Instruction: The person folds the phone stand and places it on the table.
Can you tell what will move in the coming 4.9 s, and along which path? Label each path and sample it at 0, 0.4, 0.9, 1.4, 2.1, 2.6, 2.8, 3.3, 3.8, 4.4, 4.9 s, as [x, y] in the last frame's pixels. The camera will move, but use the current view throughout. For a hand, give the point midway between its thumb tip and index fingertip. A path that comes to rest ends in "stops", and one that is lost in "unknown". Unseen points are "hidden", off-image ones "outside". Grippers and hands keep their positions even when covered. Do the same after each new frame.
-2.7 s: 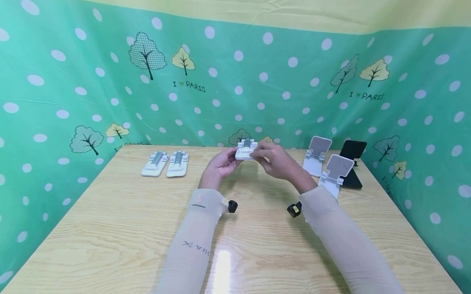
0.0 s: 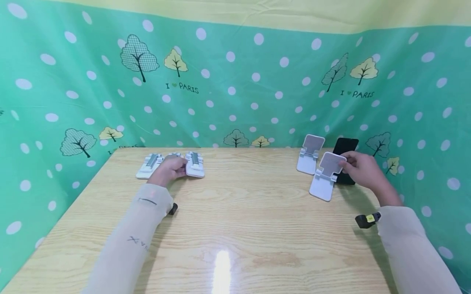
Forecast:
white folding phone stand: [327, 176] [327, 176] [326, 175] [323, 175] [300, 162] [275, 156] [266, 154] [249, 151] [246, 149] [244, 148] [242, 147]
left hand: [181, 161] [176, 162] [176, 161] [181, 162] [199, 154] [223, 158] [233, 159] [237, 155] [235, 154] [234, 153] [232, 152]
right hand: [339, 161] [340, 161] [339, 160] [337, 158] [311, 142] [284, 135] [274, 134] [256, 132] [252, 128] stops

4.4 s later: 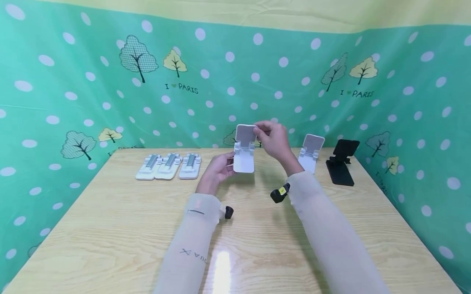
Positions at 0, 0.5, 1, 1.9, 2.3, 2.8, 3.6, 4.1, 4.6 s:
right hand: [252, 127] [250, 127] [249, 127] [246, 136] [244, 145] [245, 146] [241, 154] [239, 160] [240, 163]

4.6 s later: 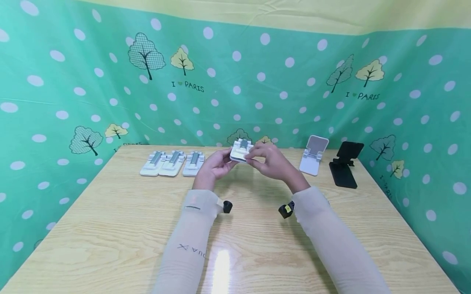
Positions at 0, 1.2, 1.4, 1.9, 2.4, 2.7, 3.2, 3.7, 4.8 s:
white folding phone stand: [241, 150] [243, 157] [240, 159] [233, 163] [226, 165] [221, 164] [215, 163] [213, 164] [210, 160]
white folding phone stand: [313, 155] [313, 155] [313, 155] [313, 155] [312, 155] [312, 155] [309, 157] [305, 157] [276, 153]
left hand: [232, 148] [233, 154] [230, 156] [224, 159] [215, 160] [211, 161] [200, 160] [200, 160] [222, 161]
right hand: [244, 162] [257, 162] [272, 153] [307, 136] [320, 138] [320, 139] [318, 140] [314, 140] [278, 135]

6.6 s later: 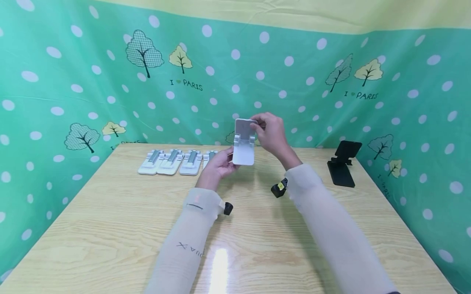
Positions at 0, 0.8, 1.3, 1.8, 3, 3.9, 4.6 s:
right hand: [248, 122] [250, 128] [249, 132] [246, 137] [244, 154] [246, 159] [245, 161]

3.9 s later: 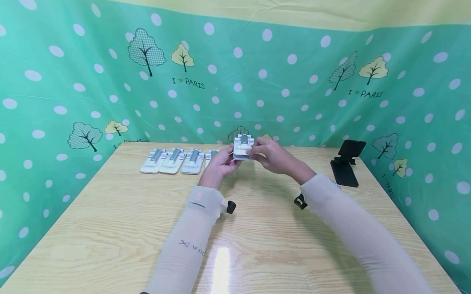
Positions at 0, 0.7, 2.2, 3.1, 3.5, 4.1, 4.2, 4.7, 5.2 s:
white folding phone stand: [244, 147] [244, 148] [245, 156] [239, 161] [238, 161] [235, 162] [234, 162] [236, 167] [236, 167]
black folding phone stand: [347, 163] [347, 163] [347, 163] [347, 163] [347, 163] [347, 163] [346, 163] [338, 163] [318, 153]
left hand: [233, 145] [234, 146] [235, 152] [225, 158] [222, 158] [221, 156] [221, 156] [219, 148] [225, 153]
right hand: [248, 159] [248, 160] [284, 154] [371, 138] [368, 146] [360, 148] [359, 148] [351, 148] [331, 137]

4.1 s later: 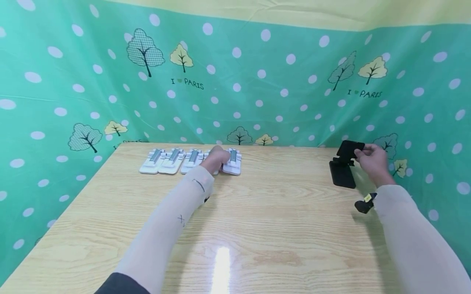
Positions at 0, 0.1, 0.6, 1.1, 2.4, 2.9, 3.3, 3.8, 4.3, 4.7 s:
black folding phone stand: [345, 163] [344, 164] [337, 163] [316, 154] [258, 136] [258, 128] [258, 126] [257, 129] [258, 131] [255, 132]
left hand: [220, 156] [221, 156] [218, 149] [224, 153] [246, 141] [245, 134] [244, 134] stops
right hand: [359, 148] [359, 148] [350, 148] [330, 137] [267, 118] [266, 107] [267, 108] [267, 111] [268, 115] [264, 120]

